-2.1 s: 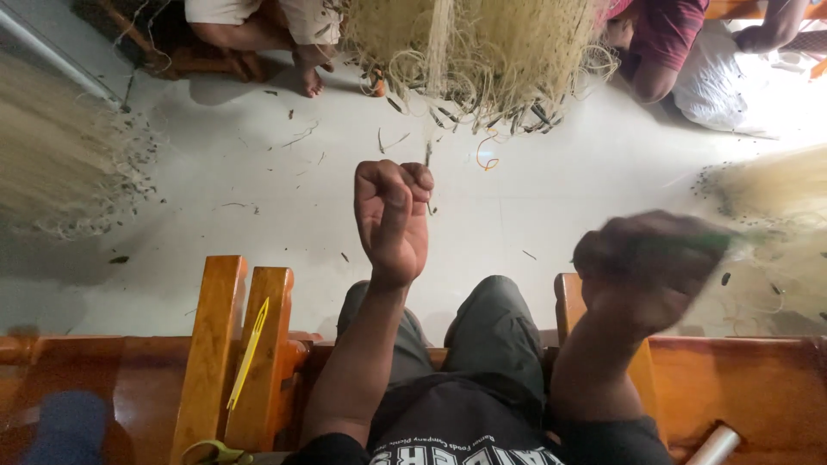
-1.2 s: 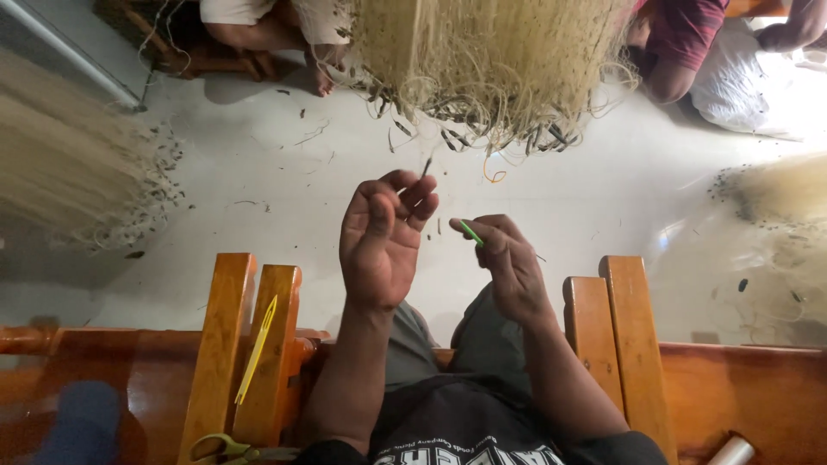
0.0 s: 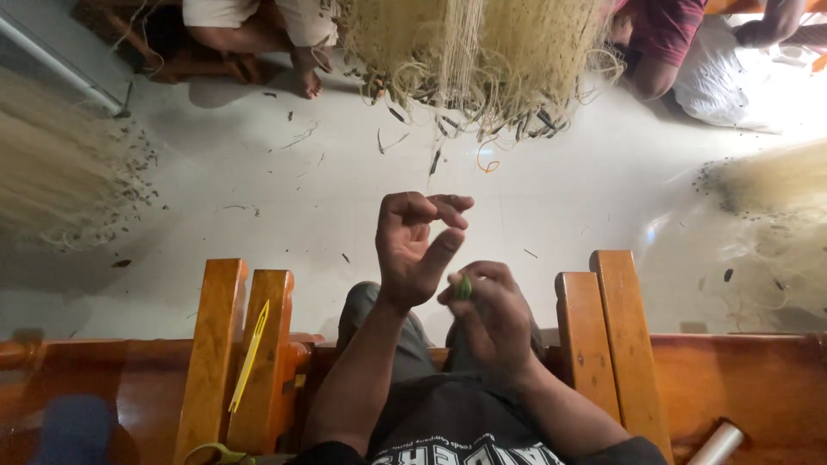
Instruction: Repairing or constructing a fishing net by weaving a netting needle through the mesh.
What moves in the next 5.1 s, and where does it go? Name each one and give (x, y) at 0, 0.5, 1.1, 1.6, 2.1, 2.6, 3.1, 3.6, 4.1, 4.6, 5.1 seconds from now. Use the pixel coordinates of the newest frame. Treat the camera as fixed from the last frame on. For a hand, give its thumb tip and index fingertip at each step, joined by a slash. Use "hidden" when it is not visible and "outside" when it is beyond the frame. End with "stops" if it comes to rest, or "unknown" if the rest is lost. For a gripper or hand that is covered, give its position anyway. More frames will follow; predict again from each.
green netting needle: (463, 288) (454, 230) (531, 231) (475, 276) (469, 292) (480, 333) (478, 190) (493, 264) (546, 309) (466, 222) (438, 205)
left hand: (453, 235)/(430, 217) (420, 212)/(404, 206) (414, 232)/(393, 227) (411, 244)/(395, 238) (412, 257)/(407, 248) (415, 247)/(388, 240) (393, 216)/(380, 231) (429, 202)/(417, 209) (431, 201)/(401, 200) (380, 207)/(392, 210) (399, 229)/(411, 232)
right hand: (465, 298)/(461, 276) (463, 235)/(457, 215) (520, 243)/(510, 217) (454, 277)/(446, 293) (450, 292)/(458, 317) (465, 342)/(465, 334) (451, 197)/(451, 182) (480, 285)/(493, 269) (535, 320)/(523, 315) (477, 235)/(457, 223) (444, 214)/(469, 178)

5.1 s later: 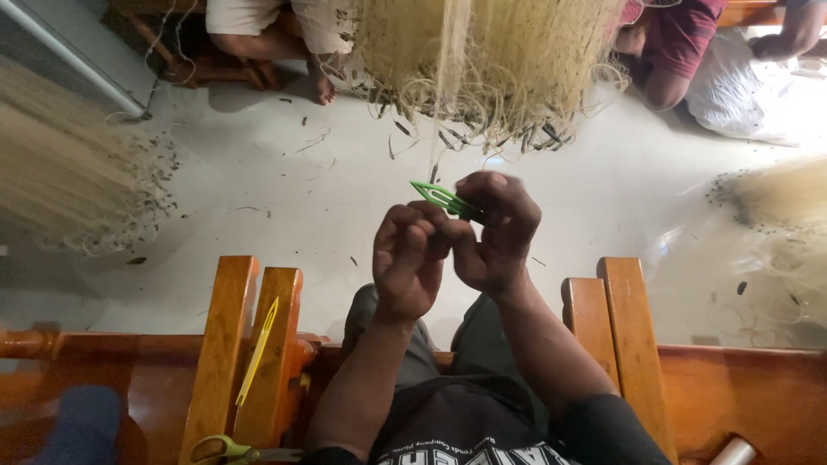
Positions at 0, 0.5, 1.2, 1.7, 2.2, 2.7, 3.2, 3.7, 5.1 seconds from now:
green netting needle: (450, 201) (468, 207) (572, 262) (466, 219) (625, 307) (505, 281) (460, 314) (454, 324) (431, 228)
left hand: (410, 225)/(422, 229) (425, 226)/(433, 227) (482, 240)/(466, 223) (417, 214)/(410, 206) (410, 213)/(390, 211) (393, 237)/(378, 227) (409, 253)/(403, 241) (413, 261)/(407, 250) (419, 195)/(420, 203)
right hand: (455, 211)/(480, 175) (493, 206)/(534, 173) (559, 292)/(536, 270) (479, 228)/(471, 215) (577, 240)/(546, 202) (488, 286)/(483, 300) (447, 320)/(454, 336) (447, 328)/(458, 334) (432, 233)/(438, 203)

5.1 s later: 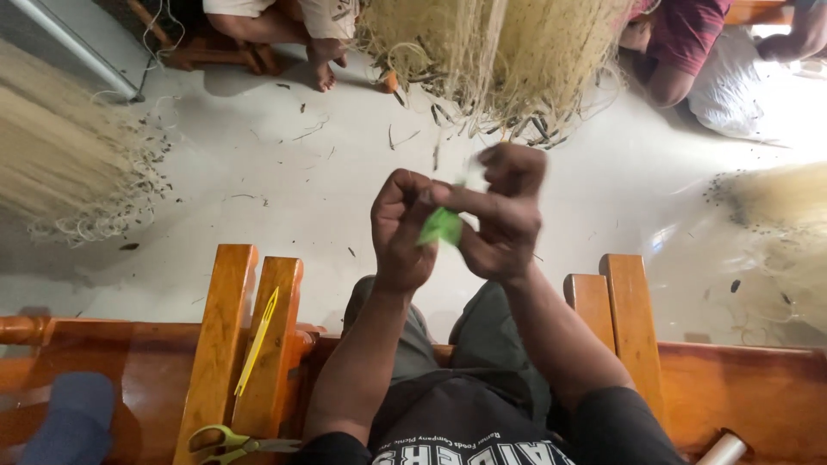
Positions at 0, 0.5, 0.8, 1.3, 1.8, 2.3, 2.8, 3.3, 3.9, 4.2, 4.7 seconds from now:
green netting needle: (442, 225) (565, 245) (462, 318) (471, 221) (448, 205) (474, 412) (456, 212) (619, 320) (479, 270) (456, 294) (460, 304)
left hand: (428, 189)/(429, 198) (393, 175)/(379, 174) (432, 176)/(405, 165) (338, 192)/(348, 195) (384, 216)/(393, 219) (419, 200)/(419, 187) (409, 211)/(400, 199) (411, 205)/(393, 201) (399, 228)/(384, 220) (415, 239)/(404, 231) (411, 249)/(405, 241)
right hand: (443, 230)/(450, 199) (559, 268)/(554, 251) (448, 322)/(452, 341) (488, 224)/(465, 216) (463, 211)/(461, 182) (449, 390)/(442, 373) (473, 227)/(464, 213) (564, 304)/(531, 277) (469, 279)/(467, 294) (447, 301)/(453, 321) (451, 309)/(459, 321)

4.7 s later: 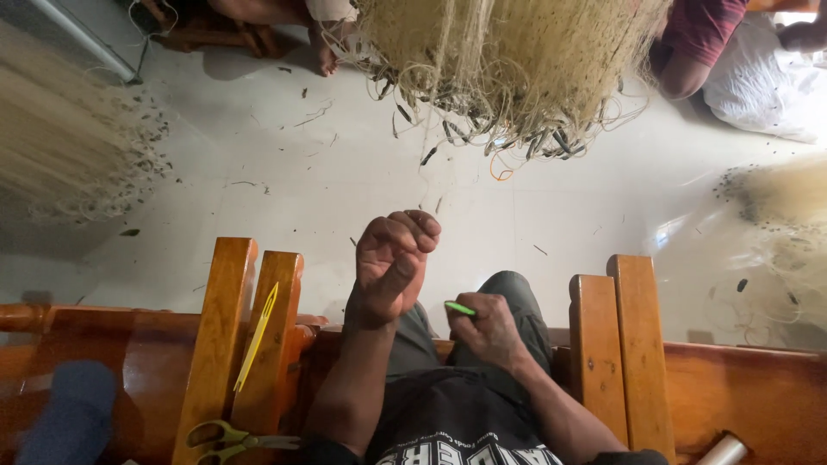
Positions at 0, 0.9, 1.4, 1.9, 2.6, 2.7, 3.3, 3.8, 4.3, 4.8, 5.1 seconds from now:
green netting needle: (461, 309) (471, 204) (420, 238) (568, 233) (480, 239) (470, 223) (513, 225) (502, 322) (488, 250) (534, 240) (475, 273)
left hand: (412, 258)/(406, 250) (396, 210)/(387, 226) (427, 200)/(423, 210) (399, 188)/(383, 188) (361, 193)/(375, 194) (348, 203)/(363, 209) (433, 220)/(438, 214) (452, 235)/(428, 207) (433, 215)/(411, 205) (406, 221)/(386, 213) (413, 236)/(398, 226)
right hand: (452, 314)/(461, 326) (487, 204)/(482, 174) (432, 248)/(435, 208) (559, 260)/(564, 236) (501, 252)/(468, 237) (494, 226)/(469, 210) (475, 223)/(509, 199) (490, 332)/(478, 317) (471, 262)/(481, 221) (521, 249)/(510, 238) (454, 280)/(448, 292)

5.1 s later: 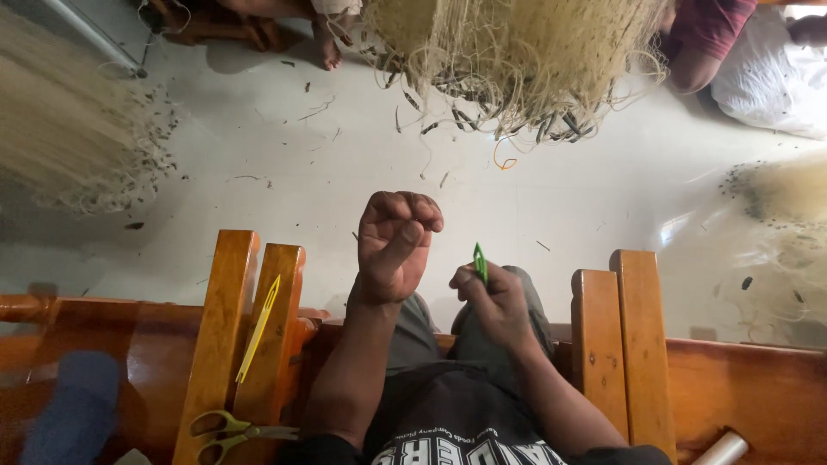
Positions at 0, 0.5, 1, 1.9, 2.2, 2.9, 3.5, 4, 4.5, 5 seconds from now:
green netting needle: (481, 265) (477, 287) (501, 367) (440, 234) (731, 281) (478, 274) (447, 195) (462, 200) (652, 361) (480, 218)
left hand: (419, 226)/(404, 216) (425, 243)/(420, 232) (422, 227)/(398, 221) (444, 200)/(430, 206) (420, 186)/(407, 185) (425, 178)/(431, 169) (392, 214)/(403, 218) (403, 215)/(411, 218) (433, 206)/(427, 199) (431, 219)/(417, 206)
right hand: (459, 272)/(453, 284) (459, 284)/(463, 307) (474, 345)/(490, 356) (449, 237)/(466, 201) (701, 290)/(675, 274) (459, 276)/(446, 264) (465, 202)/(463, 191) (487, 205)/(502, 180) (611, 343)/(626, 338) (497, 229)/(489, 215)

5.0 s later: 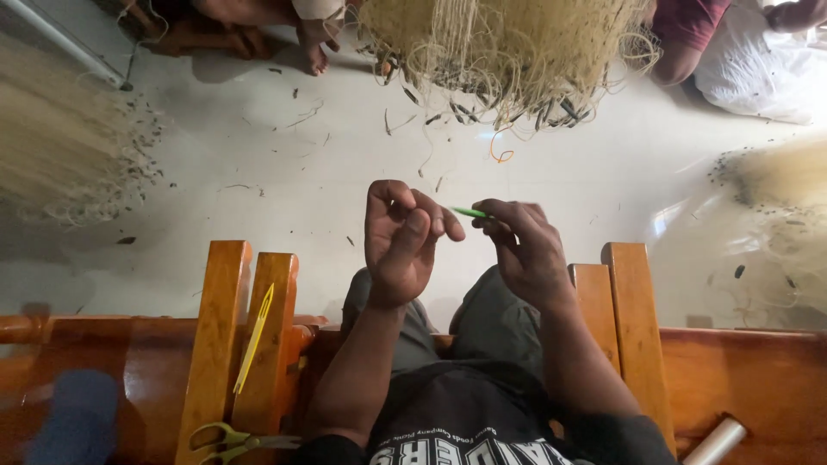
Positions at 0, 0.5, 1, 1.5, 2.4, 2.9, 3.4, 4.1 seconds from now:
green netting needle: (470, 213) (611, 307) (492, 255) (472, 284) (470, 218) (433, 226) (555, 212) (476, 209)
left hand: (421, 214)/(406, 202) (420, 205)/(399, 200) (413, 219)/(395, 213) (417, 237)/(409, 226) (401, 212)/(388, 221) (428, 197)/(420, 206) (422, 194)/(400, 193) (389, 202)/(402, 203)
right hand: (487, 223)/(479, 209) (566, 300)/(543, 268) (473, 257)/(463, 268) (457, 283)/(463, 305) (493, 212)/(478, 188) (432, 236)/(447, 187) (544, 230)/(536, 210) (496, 212)/(466, 198)

